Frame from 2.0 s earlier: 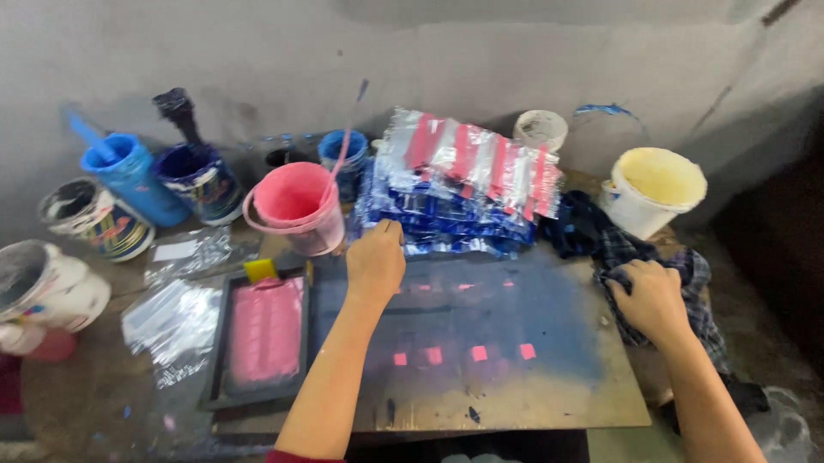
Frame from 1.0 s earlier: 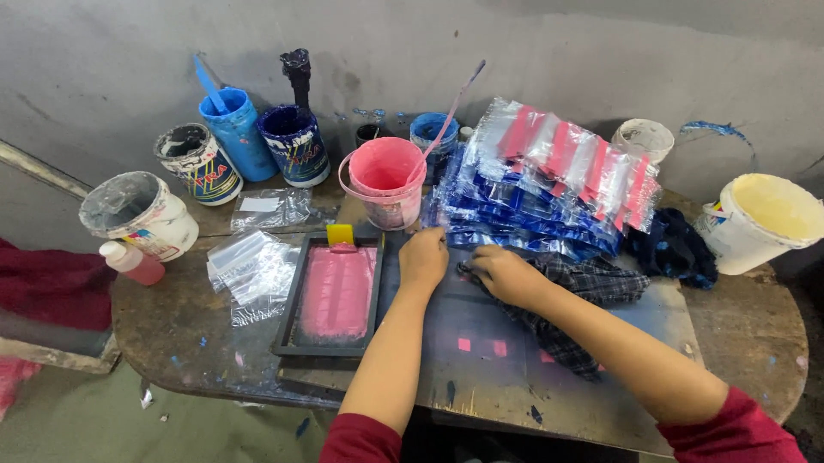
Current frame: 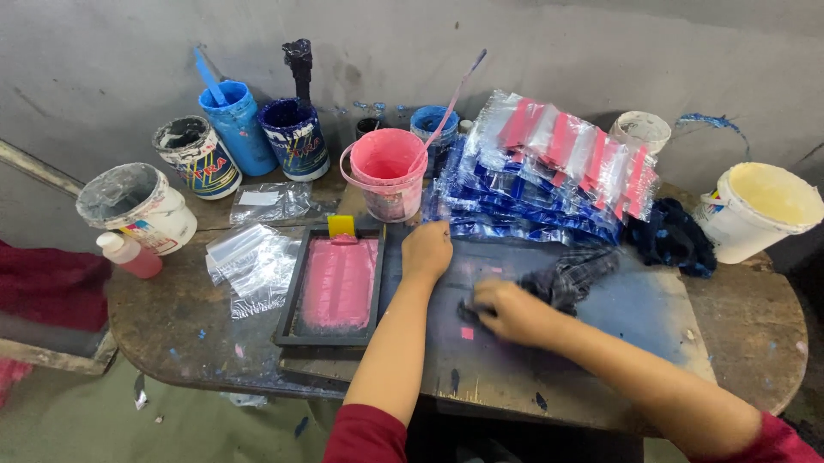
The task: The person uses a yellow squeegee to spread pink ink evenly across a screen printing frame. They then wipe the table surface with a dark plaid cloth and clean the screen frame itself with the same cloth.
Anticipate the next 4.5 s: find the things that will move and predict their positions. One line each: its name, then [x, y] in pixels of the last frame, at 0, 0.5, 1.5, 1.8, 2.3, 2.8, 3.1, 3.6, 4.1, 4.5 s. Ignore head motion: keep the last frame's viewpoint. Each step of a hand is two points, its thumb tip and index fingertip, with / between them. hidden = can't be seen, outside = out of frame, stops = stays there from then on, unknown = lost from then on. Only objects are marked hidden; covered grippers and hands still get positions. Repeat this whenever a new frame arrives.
dark plaid cloth: [561, 286] [555, 286] [553, 306] [554, 303] [563, 264] [559, 322] [565, 283] [574, 280] [573, 313] [566, 290]
left hand: [440, 231]/[443, 245] [442, 231]/[444, 246] [441, 232]/[445, 247] [442, 235]/[447, 245] [441, 232]/[448, 241] [443, 233]/[448, 247] [459, 243]/[463, 251] [463, 247]/[467, 252] stops
right hand: [479, 317]/[475, 316] [473, 319]/[471, 319] [478, 349]/[475, 348] [478, 338]/[471, 338] [475, 262]/[473, 262] [499, 389]/[496, 388] [502, 315]/[497, 308] [505, 291]/[502, 287] [510, 357]/[507, 354] [498, 312]/[492, 311]

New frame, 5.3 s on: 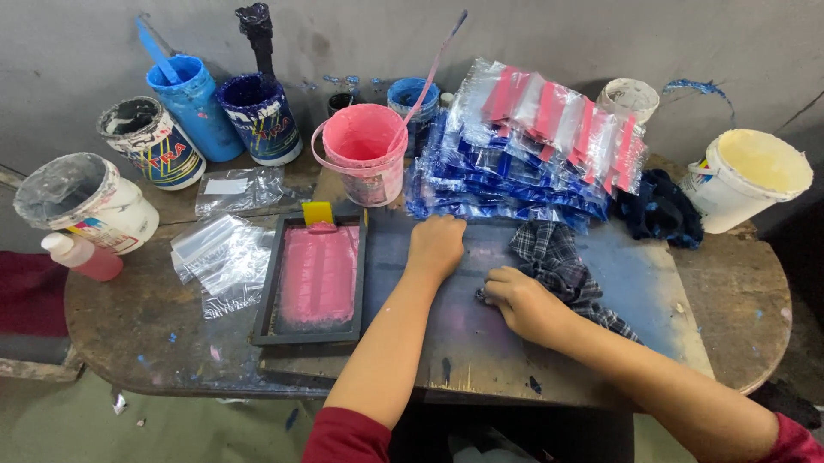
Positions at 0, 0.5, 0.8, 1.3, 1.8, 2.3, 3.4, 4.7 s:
dark plaid cloth: [563, 275] [571, 289] [572, 288] [571, 281] [564, 278] [564, 280] [585, 282] [603, 248]
left hand: [450, 232]/[457, 238] [450, 231]/[456, 242] [448, 235]/[453, 240] [450, 230]/[457, 240] [451, 230]/[457, 240] [450, 230]/[456, 238] [484, 246]/[490, 244] [488, 247]/[495, 251]
right hand: [495, 298]/[482, 293] [511, 323]/[497, 313] [517, 328]/[494, 316] [502, 300]/[490, 297] [496, 301]/[484, 299] [498, 320]/[488, 316] [542, 329]/[533, 327] [532, 262]/[520, 252]

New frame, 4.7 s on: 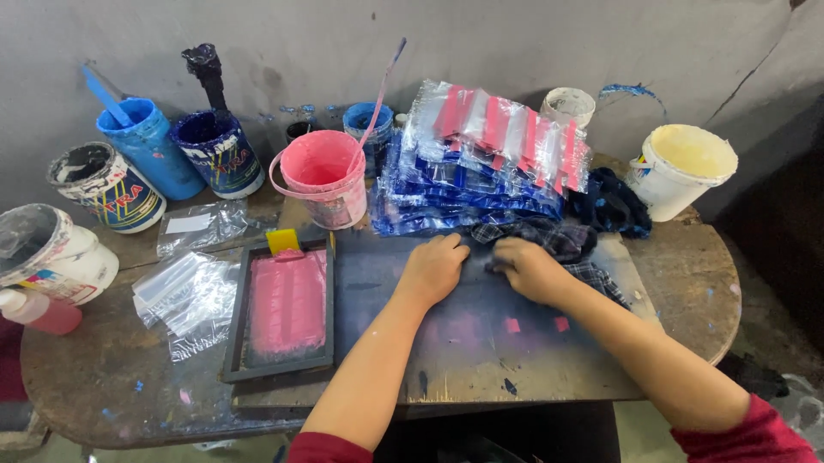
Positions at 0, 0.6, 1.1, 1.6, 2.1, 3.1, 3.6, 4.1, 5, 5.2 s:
dark plaid cloth: [564, 244] [565, 243] [547, 281] [548, 278] [562, 274] [561, 273] [556, 274] stops
right hand: [501, 265]/[488, 257] [504, 255]/[495, 249] [531, 349]/[517, 352] [524, 331]/[514, 324] [520, 300]/[509, 293] [537, 313]/[520, 311] [516, 315]/[510, 305] [529, 353]/[527, 348] [527, 354]/[514, 341] [520, 328]/[509, 319]

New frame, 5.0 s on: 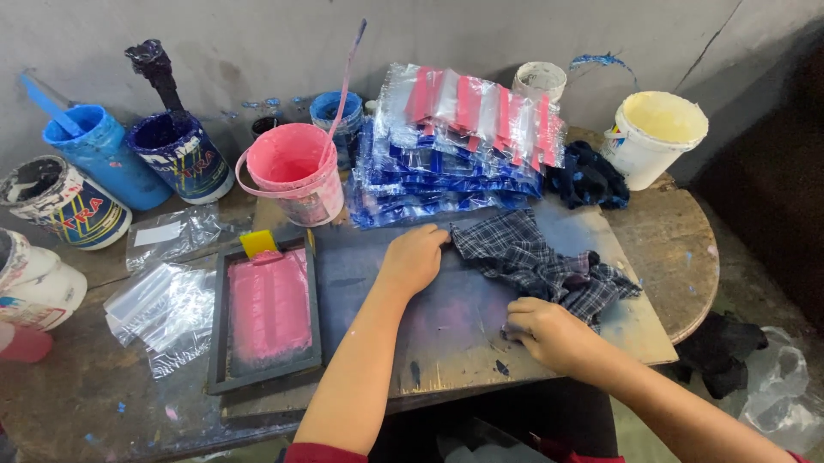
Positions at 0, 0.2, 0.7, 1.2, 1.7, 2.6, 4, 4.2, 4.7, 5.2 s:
dark plaid cloth: [541, 265] [542, 259] [553, 219] [551, 225] [621, 232] [598, 228] [591, 249] stops
right hand: [518, 335]/[504, 324] [509, 310]/[497, 302] [478, 218]/[476, 216] [482, 238]/[474, 230] [549, 223]/[545, 219] [532, 258]/[524, 252] [554, 307]/[543, 301] [556, 320]/[560, 326] [560, 321]/[549, 313] [542, 292]/[535, 281]

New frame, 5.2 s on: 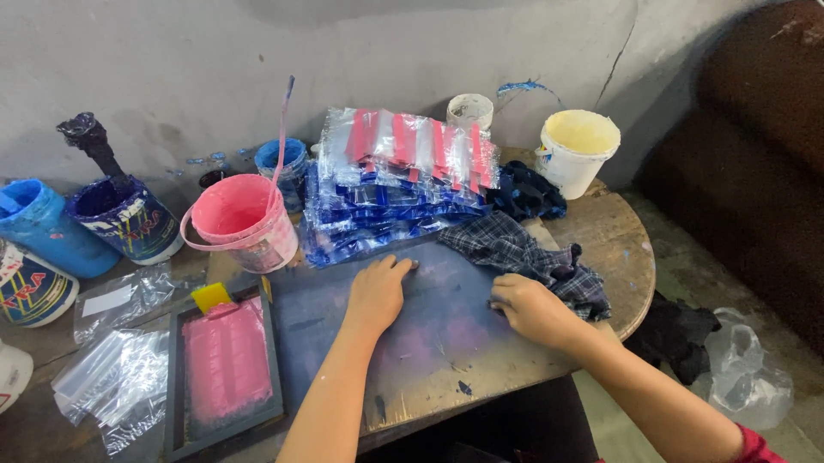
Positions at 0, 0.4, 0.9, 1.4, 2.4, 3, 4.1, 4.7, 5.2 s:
dark plaid cloth: [530, 257] [530, 262] [534, 264] [529, 259] [539, 230] [524, 261] [522, 250] [525, 259] [524, 272]
right hand: [496, 305]/[489, 295] [505, 319]/[495, 308] [516, 335]/[505, 325] [509, 310]/[499, 300] [462, 233]/[458, 225] [517, 342]/[502, 338] [496, 290]/[488, 282] [508, 312]/[502, 301] [505, 343]/[493, 330]

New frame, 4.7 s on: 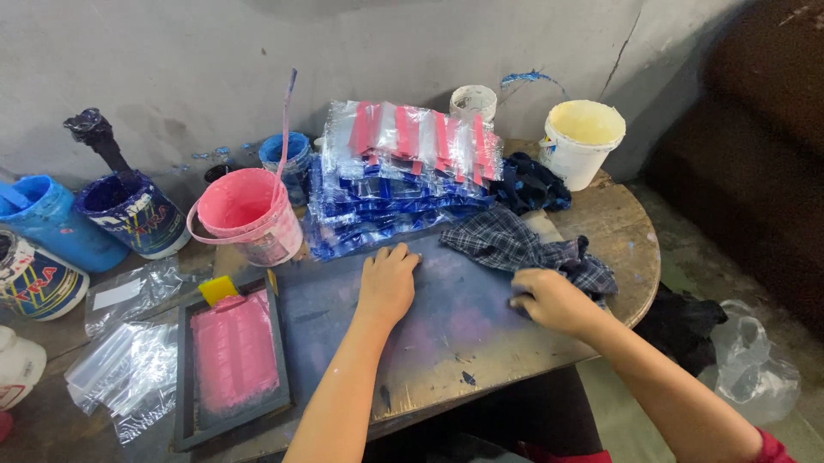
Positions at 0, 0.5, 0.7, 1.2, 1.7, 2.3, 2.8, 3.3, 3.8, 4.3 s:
dark plaid cloth: [530, 251] [530, 263] [529, 252] [503, 236] stops
yellow squeegee: [220, 292] [220, 292] [220, 292] [220, 292] [220, 292] [189, 286] [164, 261] [187, 264] [176, 271] [176, 271]
small screen printing frame: [233, 359] [233, 359] [233, 359] [233, 359] [233, 359] [233, 359] [233, 359] [233, 359] [233, 359] [260, 350]
left hand: [404, 268]/[414, 267] [404, 269]/[416, 265] [405, 268]/[417, 265] [381, 269]/[394, 268] [194, 295]/[193, 287] [174, 312]/[176, 304] [87, 354]/[107, 341] [89, 352]/[109, 342] [130, 384]/[133, 342] [210, 433]/[187, 379]
right hand: [515, 302]/[508, 291] [511, 334]/[500, 321] [496, 307]/[487, 298] [439, 280]/[435, 273] [274, 298]/[274, 301] [204, 274]/[202, 274] [176, 251]/[176, 243] [199, 261]/[205, 259] [270, 274]/[259, 270] [328, 273]/[281, 270]

